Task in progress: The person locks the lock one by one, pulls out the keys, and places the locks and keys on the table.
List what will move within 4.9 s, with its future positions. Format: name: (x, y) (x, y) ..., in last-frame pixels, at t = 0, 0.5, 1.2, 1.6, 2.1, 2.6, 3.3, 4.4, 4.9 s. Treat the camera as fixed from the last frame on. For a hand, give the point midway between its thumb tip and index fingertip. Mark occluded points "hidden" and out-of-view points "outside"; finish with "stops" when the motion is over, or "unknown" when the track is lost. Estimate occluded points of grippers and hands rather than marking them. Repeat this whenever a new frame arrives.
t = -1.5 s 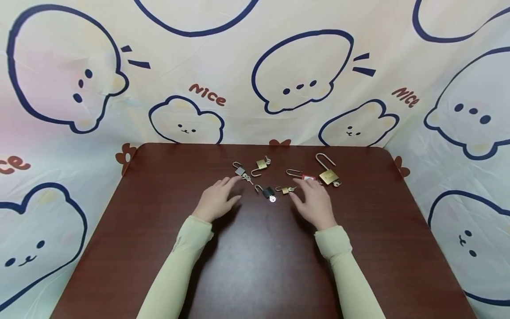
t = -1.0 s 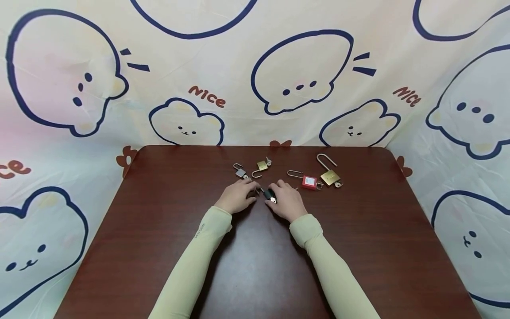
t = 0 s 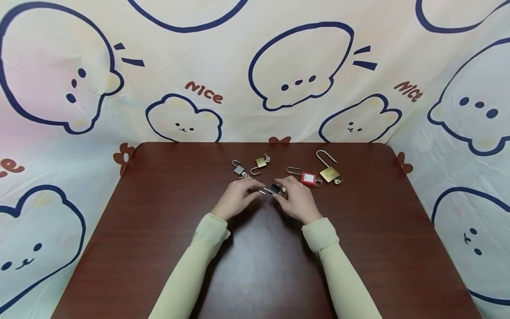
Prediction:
right hand: (269, 188) (269, 187) (268, 191) (269, 189) (270, 189) (269, 191) (261, 201) (263, 202) (263, 197)

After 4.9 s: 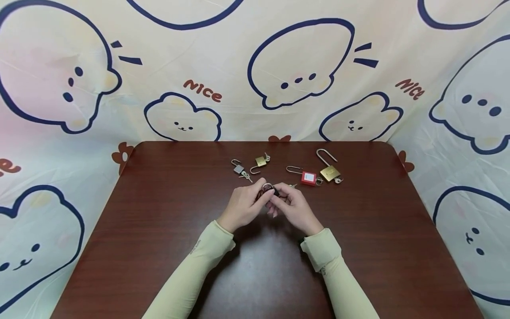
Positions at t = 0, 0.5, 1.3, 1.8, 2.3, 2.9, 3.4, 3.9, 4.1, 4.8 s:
black padlock: (270, 191) (268, 188) (269, 188) (246, 171) (252, 176) (250, 177) (250, 179) (246, 179) (248, 183) (234, 185)
silver key on a ring: hidden (275, 196) (273, 196) (275, 197) (266, 204) (260, 210) stops
left hand: (263, 193) (259, 186) (265, 187) (248, 174) (250, 179) (248, 178) (247, 181) (242, 181) (243, 185) (227, 180)
right hand: (262, 197) (263, 199) (266, 201) (270, 203) (262, 207) (258, 211) (258, 208) (252, 197) (244, 186) (229, 187)

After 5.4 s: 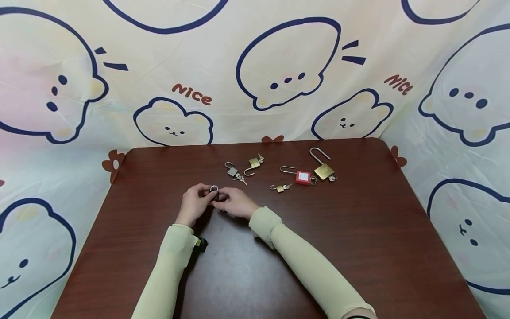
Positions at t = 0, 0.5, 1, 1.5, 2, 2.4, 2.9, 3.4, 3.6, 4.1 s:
silver padlock: (232, 171) (232, 171) (232, 171) (232, 171) (232, 171) (234, 171) (241, 181) (253, 193) (251, 190) (242, 185)
small bunch of keys: (240, 178) (240, 178) (240, 178) (240, 178) (240, 179) (240, 179) (248, 187) hidden hidden hidden
left hand: (210, 190) (207, 191) (206, 191) (206, 191) (206, 191) (208, 189) (212, 190) (224, 192) (227, 193) (231, 182)
right hand: (207, 201) (205, 198) (204, 200) (205, 200) (226, 180) (233, 183) (244, 192) (248, 195) (247, 192) (237, 189)

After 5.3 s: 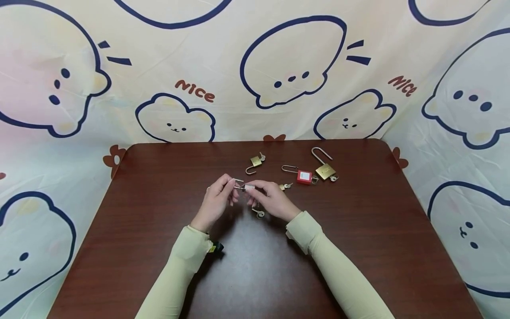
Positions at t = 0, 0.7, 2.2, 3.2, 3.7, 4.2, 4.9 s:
silver padlock: (249, 188) (245, 189) (242, 189) (235, 187) stops
small bunch of keys: hidden hidden (251, 195) (249, 189) (258, 190) (266, 206) (275, 208)
right hand: (240, 190) (241, 193) (242, 193) (246, 193) (255, 195) (262, 207) (273, 210)

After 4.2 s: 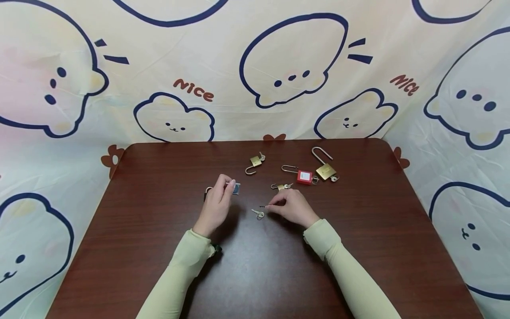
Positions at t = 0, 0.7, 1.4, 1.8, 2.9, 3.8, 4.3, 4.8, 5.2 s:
silver padlock: (235, 189) (236, 190) (246, 197) (243, 189) (232, 188) (231, 191) stops
left hand: (228, 184) (230, 185) (243, 193) (240, 193) (226, 184) (228, 191) (227, 193) (227, 190) (231, 192)
right hand: (262, 208) (272, 211) (241, 199) (239, 192) (227, 190) (225, 191) (225, 192) (231, 181) (235, 184)

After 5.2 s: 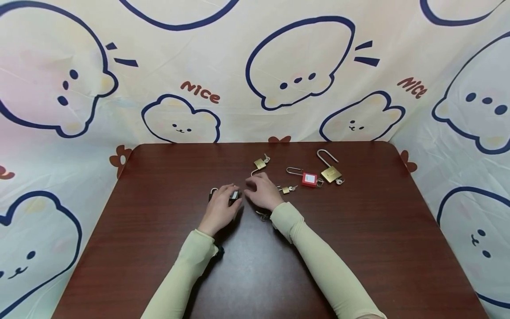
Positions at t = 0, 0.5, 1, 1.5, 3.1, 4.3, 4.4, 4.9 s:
medium brass padlock with key: (260, 164) (258, 173) (262, 174) (260, 187) (258, 208) (261, 187) stops
left hand: (235, 193) (239, 193) (237, 192) (239, 192) (244, 206) (247, 188) stops
right hand: (240, 185) (247, 189) (248, 187) (252, 170) (256, 196) (250, 189) stops

